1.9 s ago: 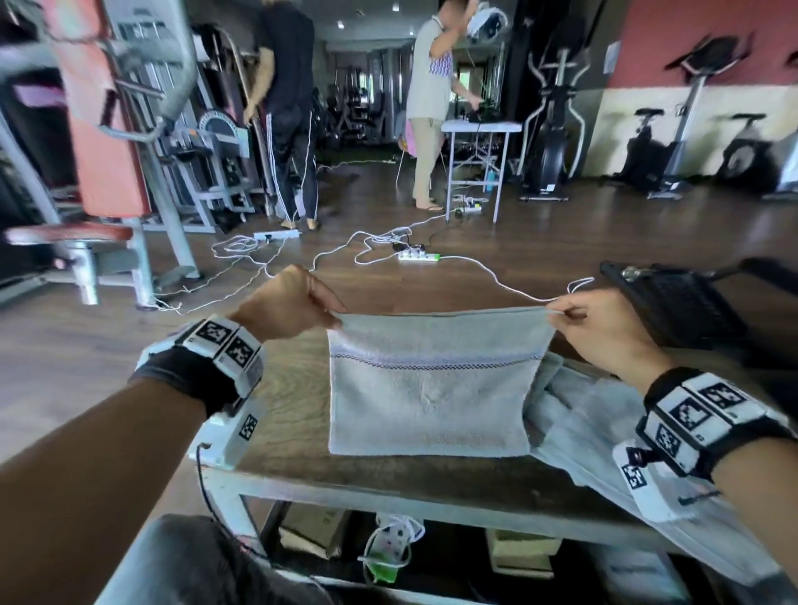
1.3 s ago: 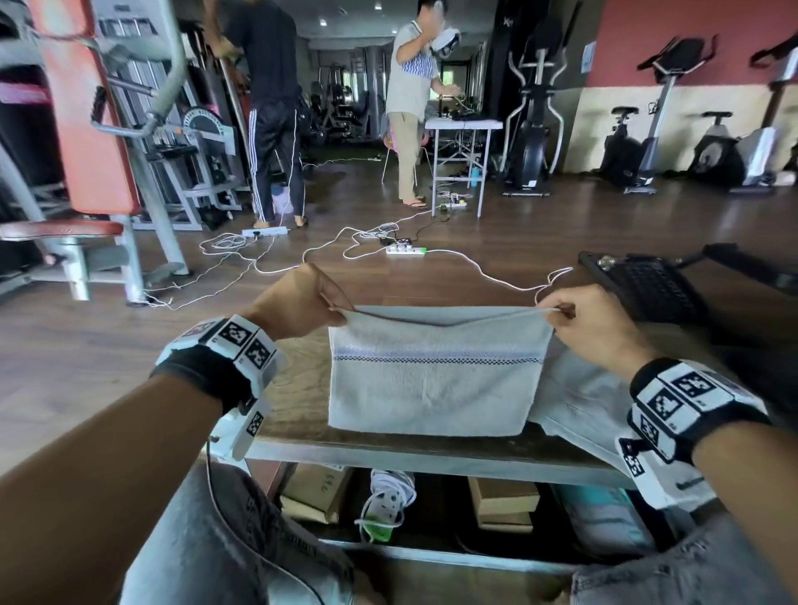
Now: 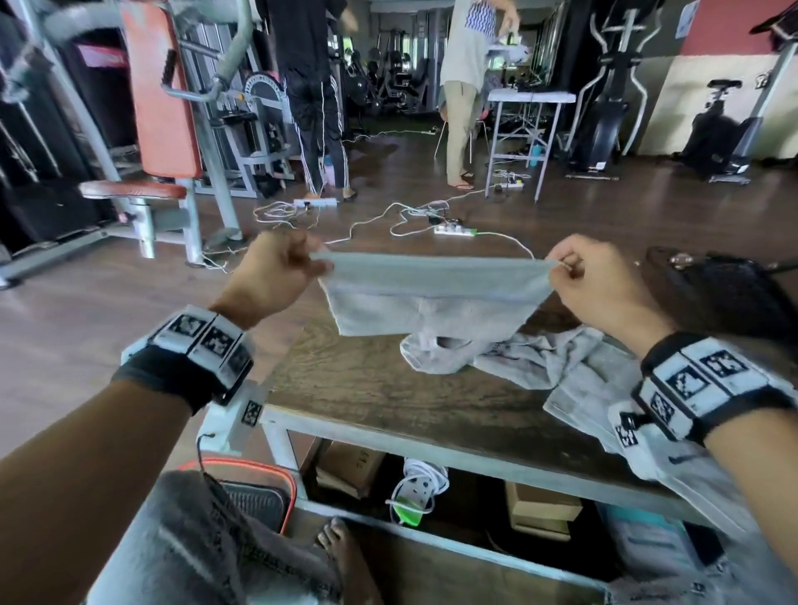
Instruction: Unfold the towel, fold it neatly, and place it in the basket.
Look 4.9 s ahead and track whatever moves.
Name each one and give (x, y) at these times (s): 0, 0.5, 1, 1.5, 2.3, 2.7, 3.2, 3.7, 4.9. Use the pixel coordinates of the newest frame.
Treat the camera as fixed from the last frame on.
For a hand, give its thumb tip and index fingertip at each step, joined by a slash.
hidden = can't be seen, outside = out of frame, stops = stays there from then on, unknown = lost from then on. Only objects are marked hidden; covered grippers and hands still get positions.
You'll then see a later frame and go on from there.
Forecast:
white hand towel with checkered stripe: (434, 293) (428, 416) (418, 396) (427, 394) (460, 396) (458, 395) (456, 396) (456, 421) (449, 410)
left hand: (329, 265)/(329, 261) (335, 424)/(334, 422) (337, 356)/(339, 359) (348, 357)/(349, 359) (374, 405)/(358, 416) (366, 398)/(357, 408) (377, 397)/(366, 384) (447, 412)/(445, 393) (418, 392)/(405, 366)
right hand: (557, 271)/(544, 269) (534, 417)/(528, 428) (495, 348)/(491, 357) (509, 344)/(505, 358) (554, 434)/(564, 442) (561, 434)/(573, 450) (545, 435)/(552, 421) (482, 417)/(479, 401) (484, 406)/(493, 377)

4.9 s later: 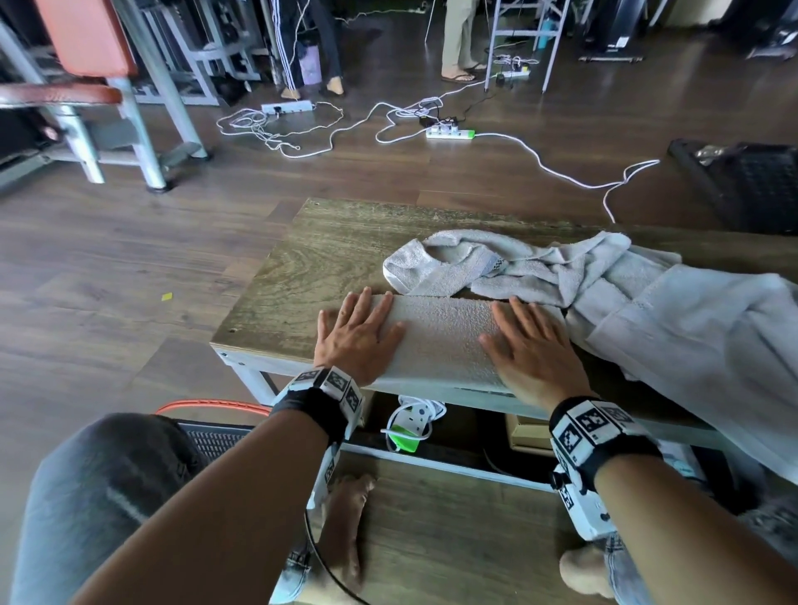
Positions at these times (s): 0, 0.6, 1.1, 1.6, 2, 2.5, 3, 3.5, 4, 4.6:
white hand towel with checkered stripe: (443, 341) (437, 339) (499, 348) (507, 333) (516, 333) (508, 332) (509, 321) (507, 337) (495, 340) (430, 342)
left hand: (405, 323)/(390, 292) (370, 326)/(334, 319) (500, 283)/(458, 249) (530, 387)/(535, 359) (558, 381)/(568, 358) (539, 396)/(540, 338) (513, 330)/(503, 300) (500, 335)/(498, 300) (472, 327)/(431, 303) (416, 326)/(402, 309)
right hand: (485, 335)/(495, 300) (489, 339)/(493, 307) (549, 332)/(548, 329) (557, 358)/(563, 334) (570, 322)/(561, 352) (548, 348)/(549, 324) (530, 340)/(522, 307) (517, 349)/(529, 312) (527, 355)/(538, 318) (457, 307)/(480, 298)

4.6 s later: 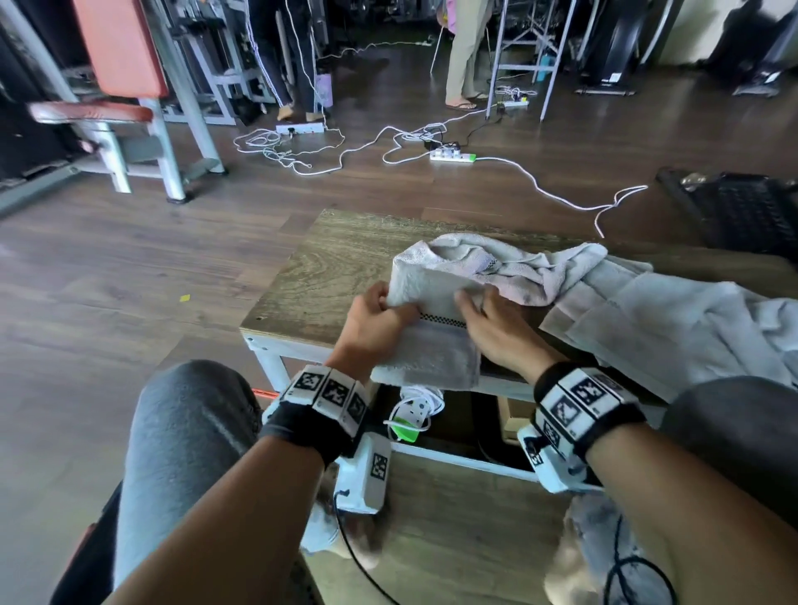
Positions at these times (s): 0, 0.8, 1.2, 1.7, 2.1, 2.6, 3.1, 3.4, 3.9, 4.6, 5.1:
white hand towel with checkered stripe: (431, 324) (107, 329) (93, 451) (200, 468) (203, 480) (213, 480) (214, 481) (226, 481) (226, 481) hidden hidden
white hand towel with checkered stripe: (509, 266) (509, 266) (509, 266) (509, 266) (509, 266) (509, 266) (509, 266) (509, 266) (509, 266) (509, 266) (459, 257)
left hand: (421, 309)/(409, 296) (53, 322)/outside (50, 477)/(37, 465) (195, 500)/(201, 489) (197, 507)/(198, 495) (212, 494)/(207, 493) (213, 501)/(207, 502) (187, 477)/(194, 474) (162, 386)/(169, 392) (332, 303)/(336, 311) (416, 299)/(417, 272)
right hand: (455, 293)/(474, 290) (148, 282)/(164, 245) (113, 410)/(114, 370) (209, 438)/(196, 433) (221, 453)/(221, 451) (242, 464)/(240, 456) (238, 461)/(242, 459) (212, 446)/(207, 452) (197, 359)/(209, 369) (379, 283)/(387, 292) (475, 272)/(474, 246)

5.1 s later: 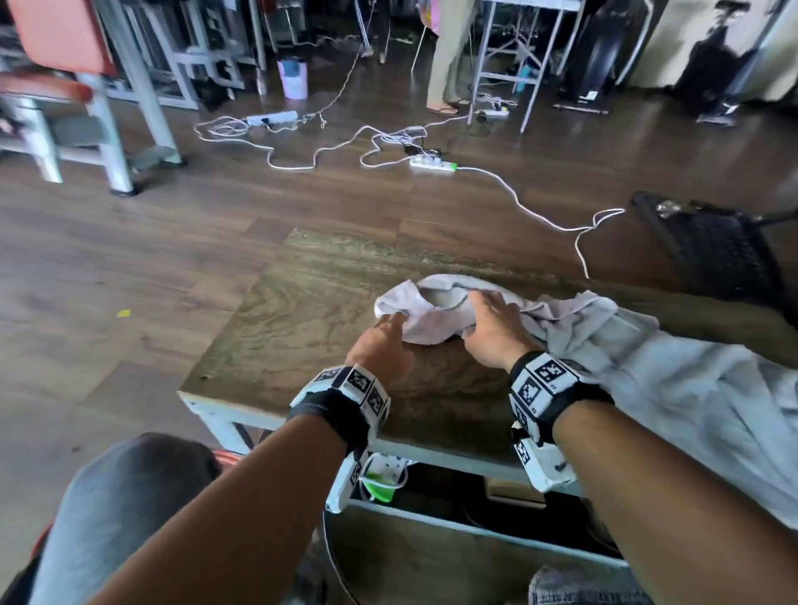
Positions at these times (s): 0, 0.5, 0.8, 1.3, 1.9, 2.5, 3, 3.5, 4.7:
white hand towel with checkered stripe: (455, 309) (465, 325) (530, 331) (580, 364) (530, 434) (507, 325) (497, 191) (500, 189) (483, 454)
left hand: (403, 356)/(403, 320) (443, 316)/(441, 307) (447, 289)/(432, 300) (443, 230)/(431, 258) (476, 381)/(452, 397) (497, 286)/(494, 291) (406, 151)/(427, 153) (413, 137)/(426, 136) (350, 433)/(324, 462)
right hand: (474, 329)/(471, 295) (458, 337)/(451, 314) (570, 259)/(596, 259) (700, 323)/(732, 306) (603, 415)/(643, 439) (543, 295)/(539, 315) (589, 170)/(579, 176) (628, 171)/(608, 166) (603, 469)/(614, 481)

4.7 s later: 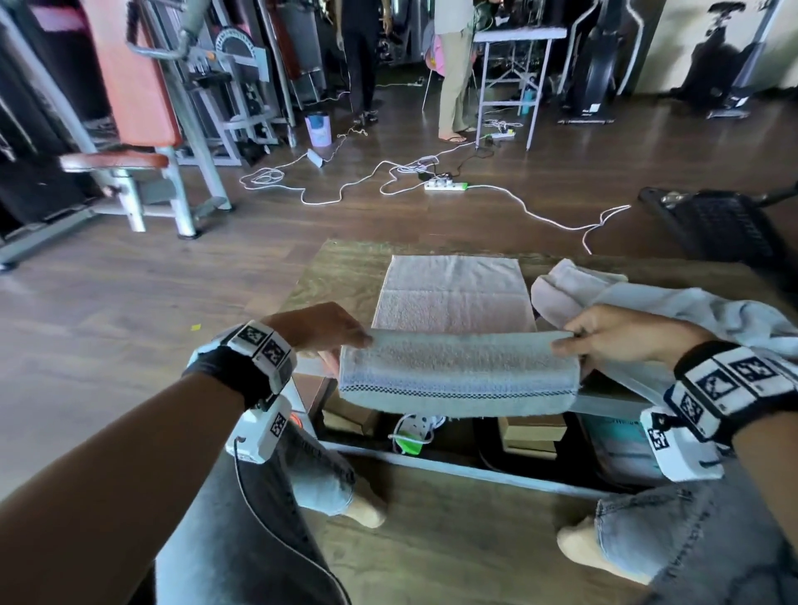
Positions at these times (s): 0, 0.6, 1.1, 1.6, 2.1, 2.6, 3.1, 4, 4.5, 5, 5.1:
white hand towel with checkered stripe: (455, 337) (454, 302) (455, 322) (455, 296) (460, 285) (458, 286) (458, 285) (454, 244) (437, 340) stops
left hand: (371, 340)/(355, 356) (396, 237)/(390, 242) (403, 262)/(400, 257) (400, 264)/(396, 254) (384, 238)/(379, 237) (372, 232)/(370, 222) (367, 230)/(365, 225) (354, 229)/(349, 226) (356, 319)/(357, 316) (372, 305)/(370, 297) (371, 304)/(368, 298)
right hand: (546, 352)/(558, 363) (524, 243)/(532, 247) (504, 263)/(507, 260) (526, 257)/(530, 251) (569, 242)/(562, 247) (566, 238)/(566, 238) (570, 236)/(558, 235) (558, 229)/(553, 228) (522, 325)/(520, 329) (510, 305)/(510, 316) (504, 307)/(505, 312)

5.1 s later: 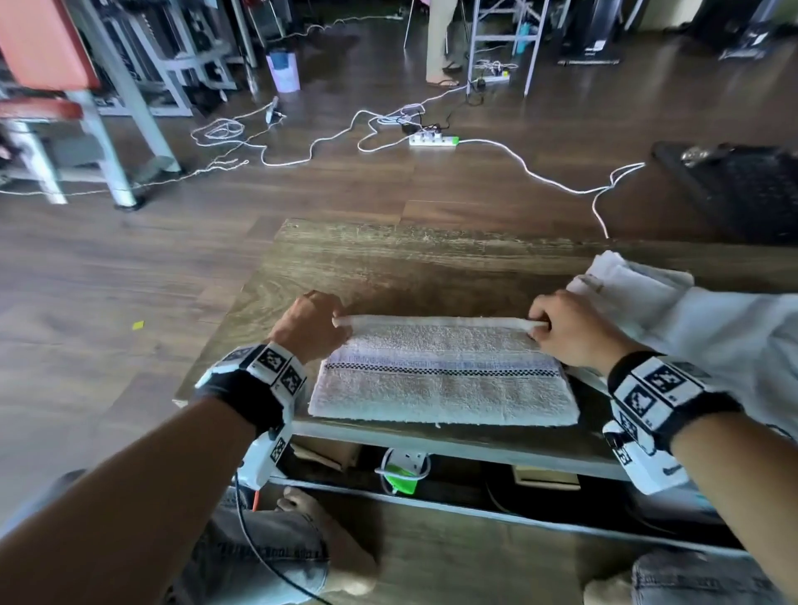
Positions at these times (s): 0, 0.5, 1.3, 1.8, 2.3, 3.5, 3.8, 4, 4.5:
white hand towel with checkered stripe: (443, 371) (453, 314) (453, 348) (446, 352) (451, 373) (439, 376) (501, 364) (514, 355) (522, 365)
left hand: (346, 324)/(341, 313) (335, 347)/(332, 329) (382, 384)/(386, 379) (433, 389)/(424, 370) (450, 368)/(440, 329) (366, 356)/(341, 343) (499, 316)/(481, 290) (526, 402)/(503, 328) (539, 417)/(531, 351)
right hand: (533, 327)/(534, 334) (565, 334)/(563, 324) (544, 378)/(543, 376) (500, 389)/(486, 367) (463, 381)/(452, 342) (450, 393)/(448, 344) (529, 315)/(483, 343) (538, 358)/(524, 348) (589, 365)/(584, 345)

